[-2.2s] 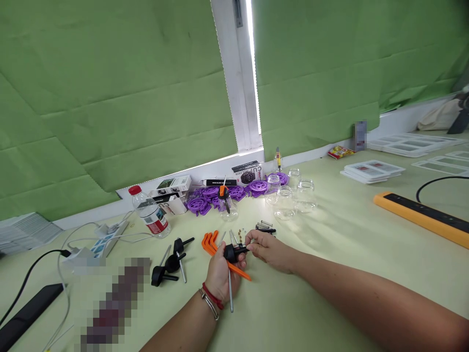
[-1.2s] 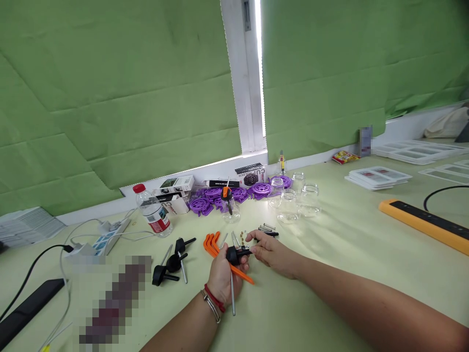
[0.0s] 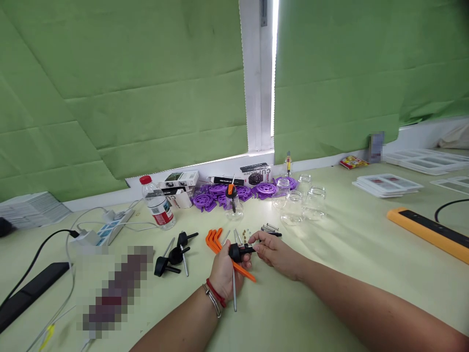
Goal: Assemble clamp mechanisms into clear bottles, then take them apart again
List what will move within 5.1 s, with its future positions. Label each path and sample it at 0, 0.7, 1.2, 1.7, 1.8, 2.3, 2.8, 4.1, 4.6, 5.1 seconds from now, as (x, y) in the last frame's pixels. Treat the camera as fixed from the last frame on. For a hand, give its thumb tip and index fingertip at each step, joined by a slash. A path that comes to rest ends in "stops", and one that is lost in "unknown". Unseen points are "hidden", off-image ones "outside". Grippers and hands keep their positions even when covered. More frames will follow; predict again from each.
left hand: (231, 240)/(240, 246) (232, 240)/(239, 245) (231, 239)/(239, 245) (231, 239)/(240, 246) (230, 239)/(241, 246) (231, 239)/(240, 246) (230, 239)/(241, 246) (250, 251)/(248, 244) stops

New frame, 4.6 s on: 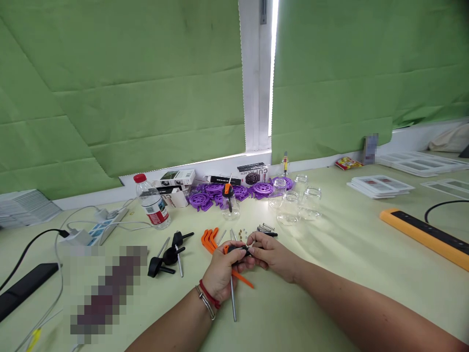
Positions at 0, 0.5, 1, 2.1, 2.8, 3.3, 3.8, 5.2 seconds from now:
black sprayer head with metal spout: (232, 252) (232, 252) (232, 254) (225, 262) (229, 261) (228, 253) hidden hidden
orange trigger lever: (240, 277) (240, 276) (239, 278) (229, 282) (231, 279) (234, 275) (209, 275) (209, 275)
black plastic pump tube: (248, 252) (249, 252) (250, 253) (244, 263) (263, 256) (271, 252) (273, 253) (265, 249)
left hand: (247, 250)/(243, 245) (247, 250)/(244, 244) (245, 252)/(242, 246) (238, 255)/(235, 251) (239, 246)/(236, 251) (234, 249)/(231, 254) (252, 258)/(256, 268) (239, 250)/(243, 260)
right hand: (247, 247)/(248, 247) (247, 244)/(249, 248) (249, 247)/(251, 249) (251, 243)/(247, 249) (265, 259)/(267, 266) (277, 255)/(268, 255) (278, 255)/(270, 258) (257, 251)/(254, 248)

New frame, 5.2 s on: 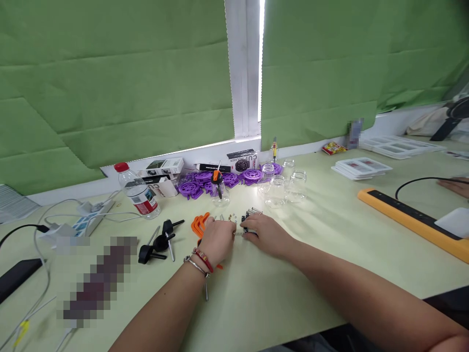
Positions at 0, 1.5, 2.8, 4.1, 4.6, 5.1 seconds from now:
black sprayer head with metal spout: hidden (203, 247) (203, 247) (218, 252) (224, 248) (225, 248)
orange trigger lever: (199, 259) (199, 259) (199, 259) (225, 270) (228, 269) (228, 267)
small metal spring: (240, 233) (251, 210) (254, 212) stops
thin metal piston rod: hidden hidden hidden (208, 248) (198, 233) (219, 227)
left hand: (228, 234)/(232, 242) (247, 242)/(252, 246) (248, 243)/(253, 239) (216, 249)/(213, 252) (195, 231)/(194, 240) (215, 231)/(213, 237)
right hand: (245, 234)/(242, 231) (248, 208)/(246, 204) (267, 210)/(258, 210) (229, 254)/(216, 234) (234, 251)/(220, 240) (235, 251)/(223, 243)

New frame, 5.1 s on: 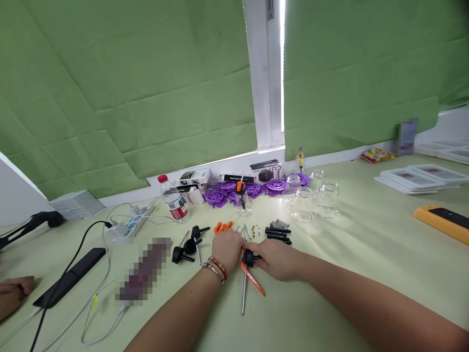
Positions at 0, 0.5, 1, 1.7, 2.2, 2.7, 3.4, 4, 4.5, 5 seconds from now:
black sprayer head with metal spout: (248, 257) (249, 257) (251, 234) (251, 237) (252, 235) (251, 237) (244, 234) (191, 236) (194, 235) (198, 232)
orange trigger lever: (251, 277) (256, 281) (231, 261) (226, 269) (214, 241) (218, 241) stops
left hand: (239, 239)/(237, 244) (254, 265)/(247, 258) (207, 244)/(208, 246) (209, 265)/(210, 271) (200, 236)/(209, 236) (209, 229)/(214, 225) (183, 260)/(183, 263) (184, 261)/(189, 257) (183, 262)/(185, 251) (183, 264)/(185, 247)
right hand: (259, 262)/(247, 252) (257, 261)/(248, 255) (257, 241)/(251, 230) (258, 244)/(250, 234) (258, 242)/(250, 232) (256, 244)/(248, 235) (250, 241)/(242, 228) (198, 241)/(181, 235) (204, 243)/(189, 228) (223, 211)/(219, 201)

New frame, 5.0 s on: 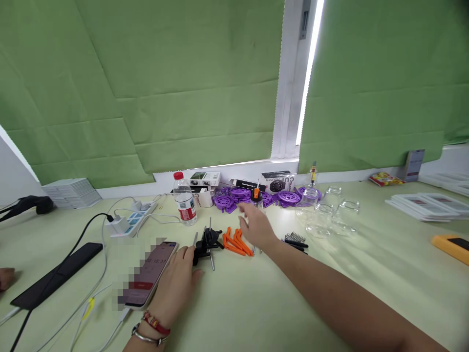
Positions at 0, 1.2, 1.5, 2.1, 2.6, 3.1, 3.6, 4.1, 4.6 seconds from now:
black sprayer assembly with orange trigger: (256, 195) (233, 234) (240, 247) (240, 245) (238, 243) (236, 240) (235, 240) (231, 239) (230, 236)
clear flared bottle: hidden (237, 280) (243, 297) (241, 288) (239, 283) (237, 275) (236, 276) (234, 274) (241, 268)
small brass nozzle tip: hidden (313, 220) (311, 241) (298, 245) (292, 249) (293, 247) (291, 247) (278, 258) (286, 257)
left hand: (195, 270)/(197, 251) (253, 225)/(250, 221) (264, 240)/(261, 240) (254, 235)/(255, 241) (250, 234)/(253, 238) (246, 232)/(250, 238) (245, 231)/(248, 238) (245, 232)/(245, 235) (242, 229)/(240, 230)
right hand: (242, 217)/(238, 205) (286, 223)/(281, 245) (288, 225)/(289, 243) (281, 237)/(282, 242) (274, 231)/(278, 238) (278, 236)/(279, 232) (279, 237)/(281, 234) (272, 253)/(271, 258) (270, 242)/(272, 248)

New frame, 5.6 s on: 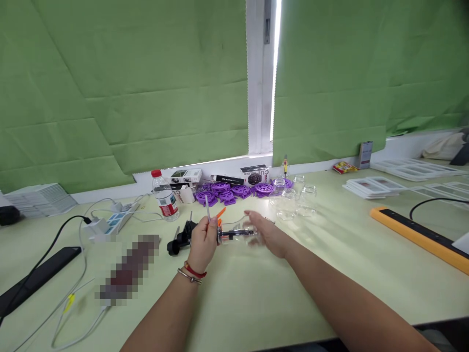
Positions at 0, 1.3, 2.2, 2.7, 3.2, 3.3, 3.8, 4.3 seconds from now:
black sprayer assembly with orange trigger: (215, 233) (207, 234) (216, 236) (217, 236) (221, 233) (223, 225) (226, 235) (229, 238)
clear flared bottle: (243, 233) (229, 233) (311, 222) (306, 217) stops
left hand: (217, 217)/(217, 230) (210, 213)/(211, 227) (219, 223)/(214, 232) (221, 220)/(220, 233) (218, 220)/(219, 217) (229, 229)/(219, 212) (233, 229)/(231, 232) (239, 229)/(235, 229)
right hand: (248, 219)/(244, 211) (248, 236)/(231, 235) (305, 230)/(319, 216) (293, 223)/(311, 199) (239, 238)/(245, 249) (244, 233)/(246, 249) (242, 243)/(246, 249) (243, 240)/(242, 236)

